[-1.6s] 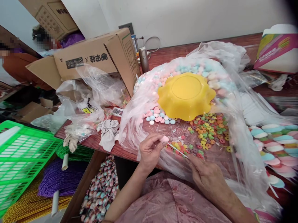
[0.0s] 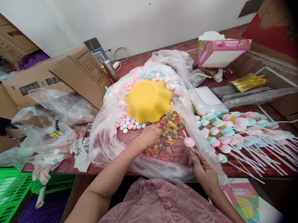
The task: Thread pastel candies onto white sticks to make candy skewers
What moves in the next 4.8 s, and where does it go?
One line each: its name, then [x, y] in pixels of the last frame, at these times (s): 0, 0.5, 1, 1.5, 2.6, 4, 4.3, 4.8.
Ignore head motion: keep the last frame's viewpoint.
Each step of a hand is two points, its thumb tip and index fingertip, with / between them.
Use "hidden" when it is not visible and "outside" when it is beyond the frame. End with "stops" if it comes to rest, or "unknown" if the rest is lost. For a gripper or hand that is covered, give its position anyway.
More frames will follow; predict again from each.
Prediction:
white stick: [193, 149] [191, 150] [191, 149] [189, 149] [183, 151] [165, 155] stops
pink candy: [189, 142] [188, 142] [187, 142] [186, 143] [178, 144] [159, 150] [159, 151] [158, 152]
yellow candy ring: hidden hidden hidden hidden hidden [141, 143] [137, 145] [142, 149]
left hand: [159, 134]/[163, 135] [157, 136]/[161, 133] [158, 136]/[161, 134] [158, 136]/[160, 135] [154, 135]/[160, 134] [138, 144]/[143, 141] [134, 146]/[140, 143] [138, 149]/[144, 146]
right hand: [191, 154]/[186, 149] [189, 154]/[186, 150] [188, 154]/[186, 151] [188, 154]/[186, 151] [183, 156]/[180, 152] [167, 158]/[161, 155] stops

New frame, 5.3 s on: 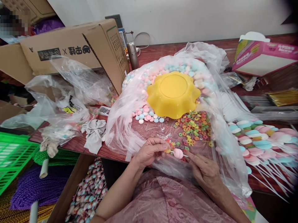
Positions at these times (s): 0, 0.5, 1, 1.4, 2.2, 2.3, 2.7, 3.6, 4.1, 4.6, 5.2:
white stick: [185, 156] [186, 156] [186, 156] [198, 154] [197, 155] [194, 155] [194, 157] [183, 155] [182, 156] [174, 158] [180, 154]
pink candy: [178, 154] [179, 152] [180, 151] [193, 148] [191, 149] [189, 150] [189, 152] [176, 149] [175, 150] [169, 151] [174, 148]
yellow candy ring: [168, 150] [172, 147] [181, 146] [187, 144] [186, 145] [183, 147] [183, 148] [171, 147] [170, 147] [165, 146] [170, 144]
pink candy: hidden hidden hidden hidden [155, 145] [153, 143] [156, 127] [160, 137] [161, 139] [162, 138] [167, 140]
left hand: [169, 147]/[168, 148] [171, 144]/[172, 145] [180, 146]/[177, 145] [146, 119]/[150, 118] [157, 148]/[157, 147] [156, 144]/[157, 146] [155, 125]/[157, 129] [162, 139]/[159, 130] [164, 143]/[162, 135] [160, 143]/[168, 140] [165, 144]/[169, 134]
right hand: [192, 160]/[183, 154] [189, 161]/[183, 155] [188, 160]/[182, 155] [199, 161]/[194, 154] [196, 159]/[192, 153] [195, 159]/[192, 153] [195, 161]/[191, 155] [188, 159]/[179, 154] [186, 160]/[178, 155] [179, 163]/[171, 157] [182, 158]/[176, 154]

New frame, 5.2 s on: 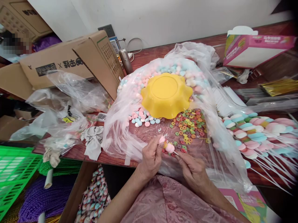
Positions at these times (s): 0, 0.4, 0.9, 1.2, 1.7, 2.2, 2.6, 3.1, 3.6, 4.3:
white stick: [176, 154] [194, 152] [209, 154] [206, 155] [191, 155] [182, 157] [179, 157] [182, 157] [176, 155] [177, 157]
pink candy: [170, 148] [188, 146] [203, 147] [200, 148] [185, 149] [176, 150] [174, 150] [176, 151] [170, 151] [171, 152]
yellow candy ring: [165, 145] [184, 142] [199, 143] [196, 143] [180, 145] [172, 147] [170, 145] [173, 148] [167, 149] [168, 150]
pink candy: [162, 141] [182, 138] [195, 137] [192, 139] [175, 141] [169, 143] [167, 140] [170, 143] [164, 147] [163, 146]
orange-yellow candy ring: hidden hidden hidden hidden [170, 135] [165, 142] [164, 137] [167, 141] hidden hidden
left hand: [161, 145]/[163, 134] [177, 145]/[183, 131] [176, 134]/[182, 134] [177, 136]/[179, 137] [172, 138]/[171, 132] [167, 143]/[169, 140] [165, 139]/[163, 136] [168, 141]/[166, 141] [166, 139]/[170, 136] [158, 139]/[151, 125]
right hand: [178, 158]/[172, 154] [193, 156]/[189, 150] [207, 160]/[203, 153] [206, 160]/[202, 154] [192, 159]/[186, 153] [184, 161]/[177, 156] [179, 161]/[173, 159] [181, 160]/[175, 155] [182, 158]/[175, 153] [180, 160]/[174, 155]

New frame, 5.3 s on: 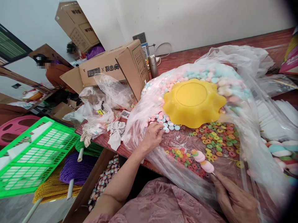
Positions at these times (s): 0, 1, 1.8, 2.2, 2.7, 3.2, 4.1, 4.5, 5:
white stick: [214, 174] [211, 176] [210, 175] [209, 175] [207, 174] [204, 174] [203, 174] [202, 173] [198, 173]
pink candy: [208, 167] [204, 168] [203, 168] [203, 168] [200, 167] [196, 166] [197, 167] [196, 165] [192, 166]
yellow candy ring: [203, 162] [199, 164] [198, 164] [198, 164] [195, 163] [191, 162] [192, 162] [191, 161] [188, 162]
pink candy: [199, 157] [195, 159] [193, 158] [192, 158] [191, 157] [186, 157] [188, 157] [187, 156] [184, 158]
orange-yellow candy ring: [194, 152] [190, 155] [188, 155] [188, 155] [187, 153] [182, 153] [183, 152] [184, 152] [181, 154]
blue and white candy: hidden [168, 134] [165, 130] [165, 132] [181, 145] [179, 148] [178, 147] [181, 149] [180, 151]
left hand: [163, 130]/[165, 129] [167, 137]/[168, 133] [162, 132]/[166, 128] [163, 135]/[165, 133] [183, 151]/[180, 143] [183, 153]/[180, 146] [179, 152]/[176, 143] [180, 154]/[183, 148] [179, 155]/[183, 151]
right hand: [215, 182]/[210, 173] [213, 182]/[207, 172] [212, 182]/[206, 174] [211, 181]/[206, 173] [207, 178]/[202, 169] [209, 181]/[202, 172] [204, 179]/[197, 171] [207, 181]/[199, 171] [205, 181]/[195, 170]

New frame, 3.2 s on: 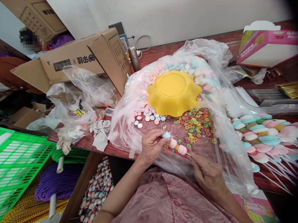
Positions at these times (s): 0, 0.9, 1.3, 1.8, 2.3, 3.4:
white stick: [189, 155] [188, 155] [187, 155] [184, 156] [183, 153] [182, 153]
pink candy: [182, 150] [182, 150] [181, 149] [178, 151] [176, 148] [178, 147]
blue and white candy: [166, 136] [165, 135] [167, 136] [167, 139] [163, 138] [172, 135]
left hand: [169, 140]/[167, 134] [166, 139]/[163, 132] [167, 142]/[169, 135] [167, 143]/[170, 138] [160, 132]/[166, 132] [167, 124]/[174, 135]
right hand: [193, 160]/[187, 154] [189, 159]/[183, 153] [191, 160]/[184, 154] [190, 161]/[181, 154] [187, 157]/[179, 150] [181, 154]/[176, 159]

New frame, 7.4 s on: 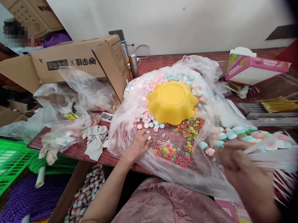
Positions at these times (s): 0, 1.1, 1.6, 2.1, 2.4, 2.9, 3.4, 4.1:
bunch of white sticks: [258, 152] [201, 156] [201, 153] [197, 154] [195, 155] [185, 157] [191, 160] [191, 161]
white candy: hidden [171, 141] [139, 138] [107, 144] [107, 144] [107, 144] hidden hidden
blue and white candy: hidden [147, 134] [147, 134] [149, 136] [147, 134] [163, 137] [171, 139] [180, 142]
left hand: [148, 140]/[151, 138] [175, 143]/[172, 137] [141, 138]/[142, 135] [149, 138]/[152, 137] [148, 135]/[151, 134] [164, 137]/[162, 131] [172, 142]/[169, 136] [179, 145]/[183, 142]
right hand: [222, 152]/[214, 151] [193, 159]/[191, 158] [195, 157]/[192, 156] unknown

